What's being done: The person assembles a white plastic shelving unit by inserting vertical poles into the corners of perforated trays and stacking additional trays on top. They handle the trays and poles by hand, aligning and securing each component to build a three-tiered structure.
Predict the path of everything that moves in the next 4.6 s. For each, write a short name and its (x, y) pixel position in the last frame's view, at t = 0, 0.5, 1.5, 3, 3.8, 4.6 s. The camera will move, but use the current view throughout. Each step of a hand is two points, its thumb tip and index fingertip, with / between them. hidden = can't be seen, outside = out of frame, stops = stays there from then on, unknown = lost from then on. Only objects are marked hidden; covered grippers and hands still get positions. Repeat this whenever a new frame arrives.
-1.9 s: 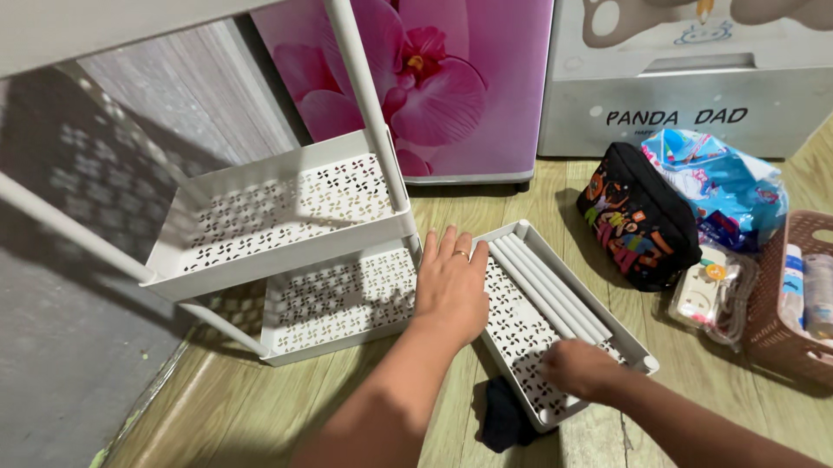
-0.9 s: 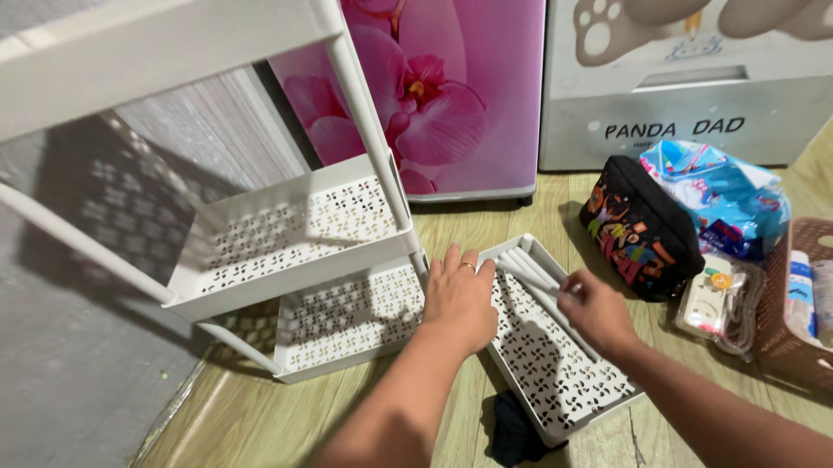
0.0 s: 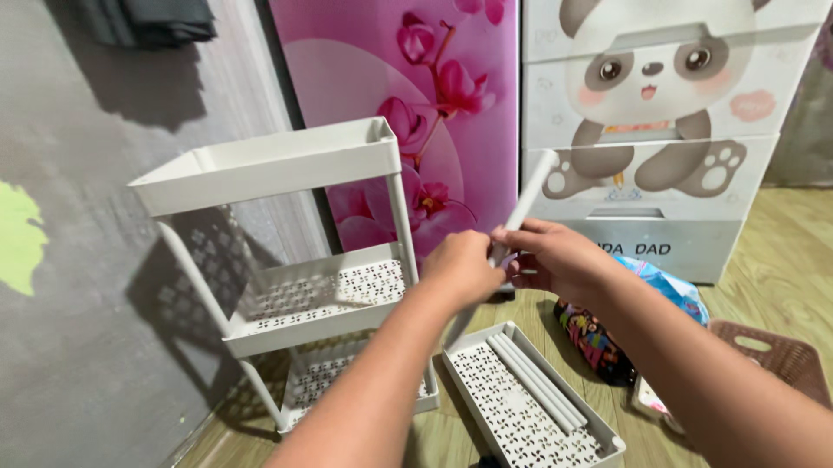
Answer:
white tiered plastic shelving unit: (319, 299) (318, 293) (324, 330) (319, 338) stops
white plastic pole: (515, 221) (516, 164) (483, 63) (377, 3) (380, 13) (380, 10)
left hand: (502, 275)/(491, 264) (344, 187)/(343, 147) (304, 180)/(312, 165) (379, 177)/(384, 171) stops
right hand: (501, 233)/(496, 240) (519, 153)/(513, 156) (467, 55)/(463, 68) (350, 56)/(359, 46) (353, 67)/(376, 57) outside/(356, 41)

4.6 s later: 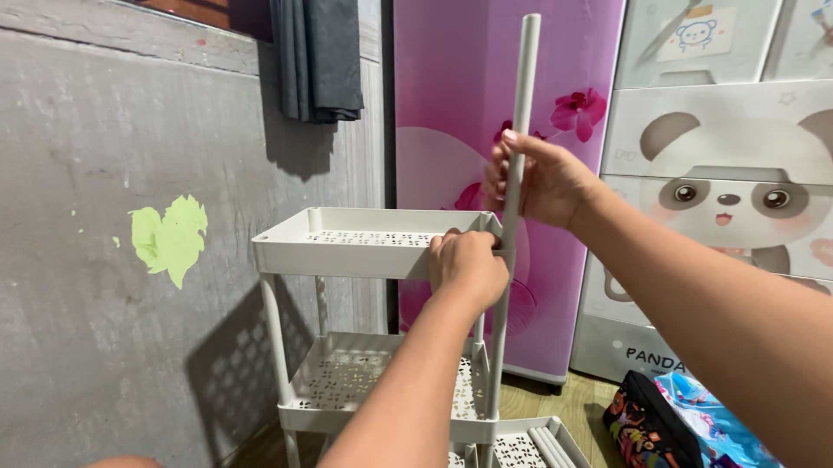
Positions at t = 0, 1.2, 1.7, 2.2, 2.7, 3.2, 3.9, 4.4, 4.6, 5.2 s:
white tiered plastic shelving unit: (387, 386) (387, 390) (390, 386) (391, 389) (387, 384) (388, 380) (370, 364) (358, 362) (353, 360) (362, 367)
white plastic pole: (519, 134) (520, 147) (516, 135) (521, 132) (523, 128) (521, 133) (477, 138) stops
left hand: (495, 257)/(498, 259) (498, 260)/(495, 267) (489, 262)/(492, 258) (494, 265)/(495, 268) (495, 258)/(496, 264) (497, 268)/(490, 267) (456, 238)/(456, 226) (447, 228)/(444, 225) (445, 230)/(448, 226) (502, 268)/(486, 235)
right hand: (503, 130)/(507, 160) (490, 145)/(497, 175) (489, 149)/(508, 181) (489, 117)/(512, 153) (492, 121)/(497, 148) (495, 128)/(500, 152) (532, 220)/(536, 221) (555, 293)/(568, 268) (560, 306)/(573, 276) (574, 356)/(589, 328)

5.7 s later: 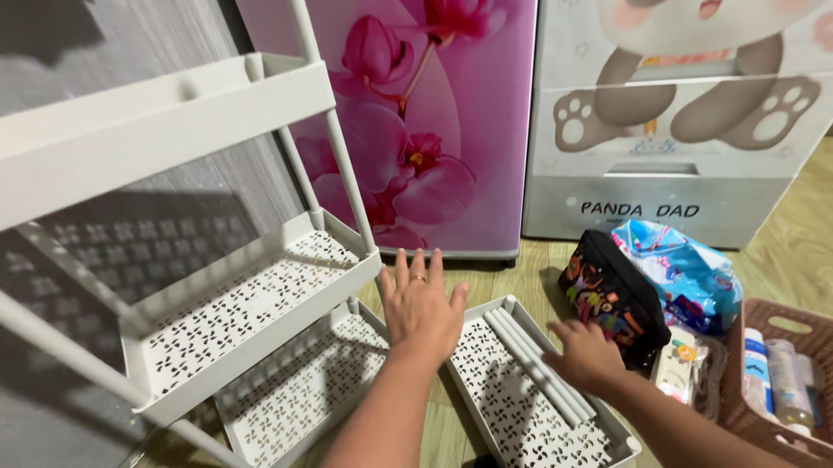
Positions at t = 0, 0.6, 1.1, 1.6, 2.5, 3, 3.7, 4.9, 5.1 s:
white tiered plastic shelving unit: (247, 306) (247, 306) (247, 306) (247, 306) (247, 306) (249, 301) (289, 287) (329, 296) (330, 297)
white plastic pole: (530, 368) (530, 368) (519, 365) (506, 245) (444, 7) outside outside outside outside
left hand: (464, 284)/(434, 248) (467, 318)/(440, 287) (471, 324)/(444, 294) (492, 276)/(473, 272) (412, 118)/(396, 106) outside (7, 198)/outside (201, 139)/(179, 79) (204, 131)/(197, 98)
right hand: (545, 360)/(553, 325) (543, 440)/(542, 401) (552, 440)/(543, 432) (546, 285)/(529, 282) (474, 188)/(448, 153) (267, 191)/(224, 144) (152, 96)/(157, 69) outside outside

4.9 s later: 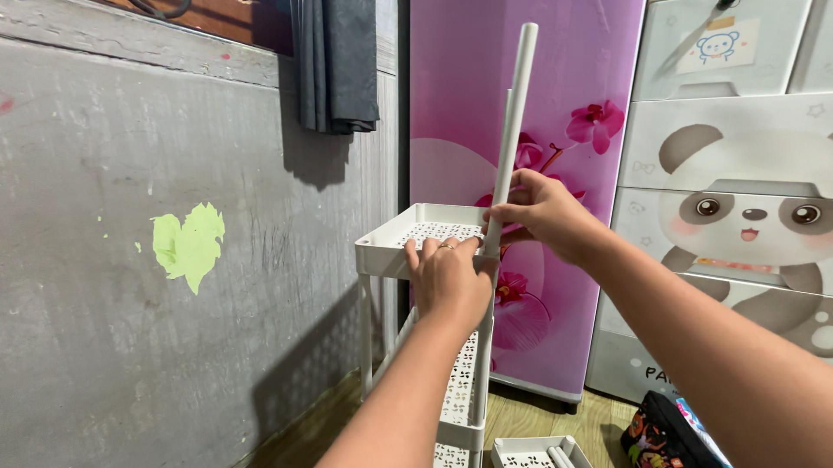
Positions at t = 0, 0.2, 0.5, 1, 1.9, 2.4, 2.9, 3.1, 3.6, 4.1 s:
left hand: (483, 268)/(476, 244) (485, 266)/(480, 252) (490, 261)/(479, 252) (486, 261)/(478, 253) (499, 264)/(484, 249) (492, 268)/(484, 258) (499, 264)/(488, 256) (501, 263)/(488, 258) (501, 261)/(491, 255) (494, 268)/(485, 256)
right hand: (494, 208)/(494, 193) (488, 211)/(488, 194) (487, 214)/(491, 204) (481, 215)/(493, 208) (510, 122)/(505, 162) (511, 119)/(509, 163) (507, 123)/(505, 163) (506, 124)/(504, 165) (509, 131)/(502, 169) (497, 135)/(497, 166)

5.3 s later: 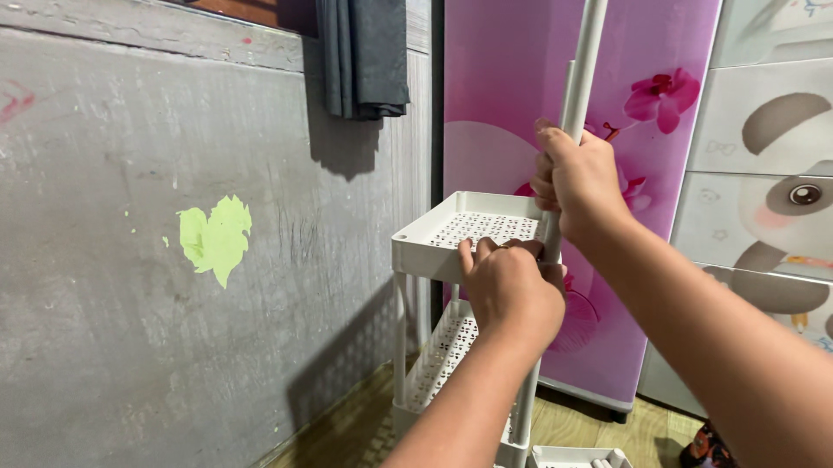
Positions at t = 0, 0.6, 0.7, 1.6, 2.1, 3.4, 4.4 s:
white tiered plastic shelving unit: (469, 373) (471, 375) (471, 373) (472, 376) (467, 371) (427, 391) (428, 360)
white plastic pole: (573, 126) (562, 134) (559, 132) (557, 132) (549, 130) (525, 222) (525, 222)
left hand: (556, 266)/(540, 258) (547, 271)/(539, 258) (548, 266)/(533, 250) (538, 278)/(532, 266) (428, 272)/(424, 249) (445, 322)/(456, 267) (545, 258)/(532, 236)
right hand: (541, 130)/(545, 146) (551, 128)/(554, 157) (556, 135)/(548, 161) (540, 139)/(539, 158) (524, 219)/(533, 231) (568, 254)/(562, 251) (635, 342)/(649, 306)

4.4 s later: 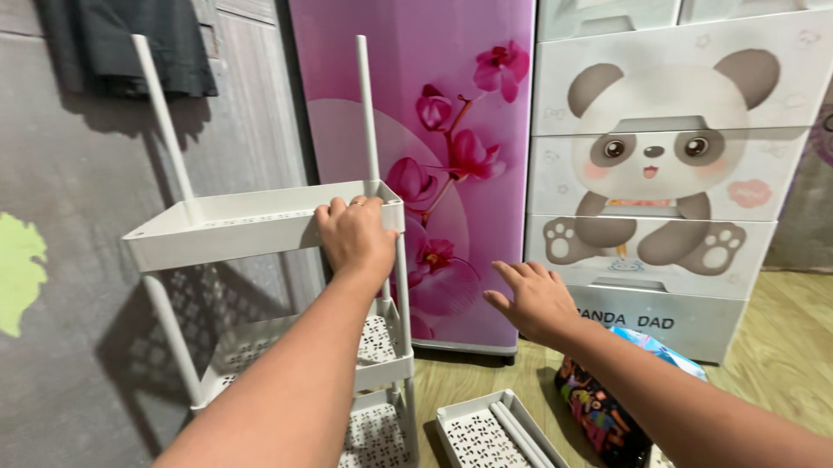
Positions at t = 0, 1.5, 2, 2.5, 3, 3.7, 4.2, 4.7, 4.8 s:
white plastic pole: (523, 445) (523, 445) (529, 443) (520, 452) (532, 440) (511, 309) (537, 255) (560, 217) (559, 218)
left hand: (395, 232)/(379, 212) (495, 388)/(469, 358) (495, 389)/(468, 360) (492, 391)/(465, 364) (496, 392)/(468, 366) (519, 324)/(504, 325) (528, 273)/(543, 285) (398, 241)/(406, 207) (375, 239)/(389, 194)
right hand: (487, 297)/(497, 261) outside outside outside outside (516, 365)/(505, 353) (531, 297)/(518, 300) (548, 247)/(539, 248) (547, 251)/(538, 248)

